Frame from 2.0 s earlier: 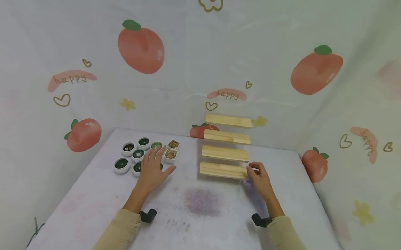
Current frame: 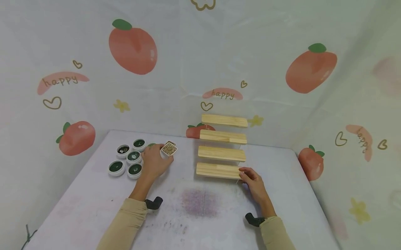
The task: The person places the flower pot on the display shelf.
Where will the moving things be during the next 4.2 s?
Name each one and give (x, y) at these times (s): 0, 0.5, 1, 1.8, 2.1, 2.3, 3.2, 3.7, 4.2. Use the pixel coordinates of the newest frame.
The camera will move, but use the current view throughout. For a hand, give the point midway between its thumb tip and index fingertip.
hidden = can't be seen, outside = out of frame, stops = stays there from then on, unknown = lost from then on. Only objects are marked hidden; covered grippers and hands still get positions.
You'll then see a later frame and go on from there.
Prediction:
square white pot with tan gravel: (169, 149) (186, 150) (209, 160) (231, 166) stops
left hand: (165, 151) (182, 151) (204, 161) (227, 167) (229, 169) (229, 170) (227, 167) (206, 158) (180, 158)

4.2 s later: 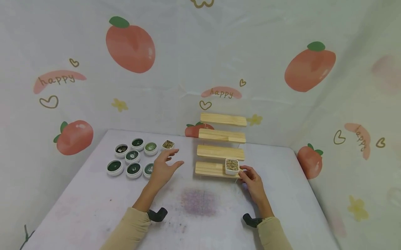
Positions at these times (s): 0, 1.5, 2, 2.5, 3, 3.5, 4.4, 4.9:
round white pot with teal-green top: (150, 170) (151, 169) (153, 160) (167, 155) (188, 156) (205, 160) (211, 164) (212, 165)
left hand: (178, 157) (151, 170) (153, 160) (166, 155) (187, 157) (203, 161) (210, 166) (210, 167)

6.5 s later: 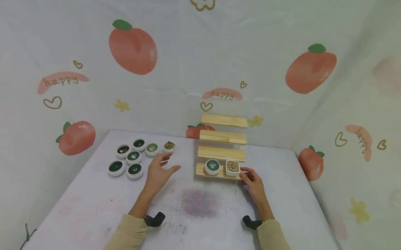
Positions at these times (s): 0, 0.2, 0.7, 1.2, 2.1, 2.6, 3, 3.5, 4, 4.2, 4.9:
round white pot with dark green top: (135, 170) (135, 170) (135, 170) (135, 170) (137, 167) (151, 158) (166, 150) (192, 143) (220, 142) (229, 144) (235, 150)
left hand: (173, 161) (162, 160) (139, 163) (132, 168) (134, 166) (150, 158) (164, 150) (191, 143) (220, 143) (228, 145) (234, 150)

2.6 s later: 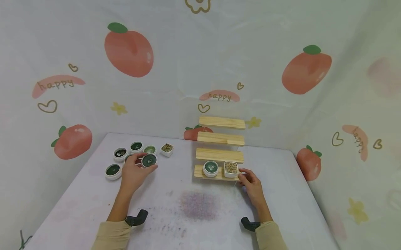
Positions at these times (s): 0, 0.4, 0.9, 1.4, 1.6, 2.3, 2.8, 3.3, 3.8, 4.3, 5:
round white pot with dark green top: (148, 161) (164, 152) (189, 145) (218, 144) (227, 146) (234, 151) stops
left hand: (148, 160) (161, 152) (188, 145) (218, 144) (226, 146) (232, 151) (232, 152) (226, 150) (204, 147) (180, 148) (166, 148)

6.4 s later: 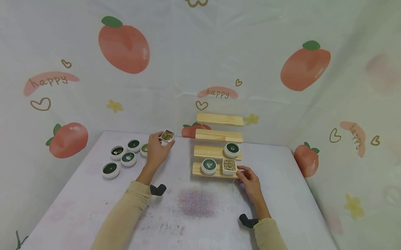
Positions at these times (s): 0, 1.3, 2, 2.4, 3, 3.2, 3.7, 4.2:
square white pot with brown gravel: (167, 136) (205, 140) (211, 146) stops
left hand: (166, 137) (202, 140) (207, 146) (208, 147) (205, 147) (196, 146) (173, 147) (152, 146)

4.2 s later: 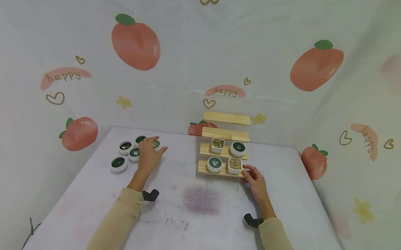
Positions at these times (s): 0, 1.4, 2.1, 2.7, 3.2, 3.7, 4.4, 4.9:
round white pot with light green top: (155, 145) (153, 145) (157, 137) (177, 127) (201, 123) (223, 127) (239, 129) (238, 129)
left hand: (159, 143) (151, 145) (156, 137) (176, 127) (199, 122) (221, 127) (238, 130) (237, 130)

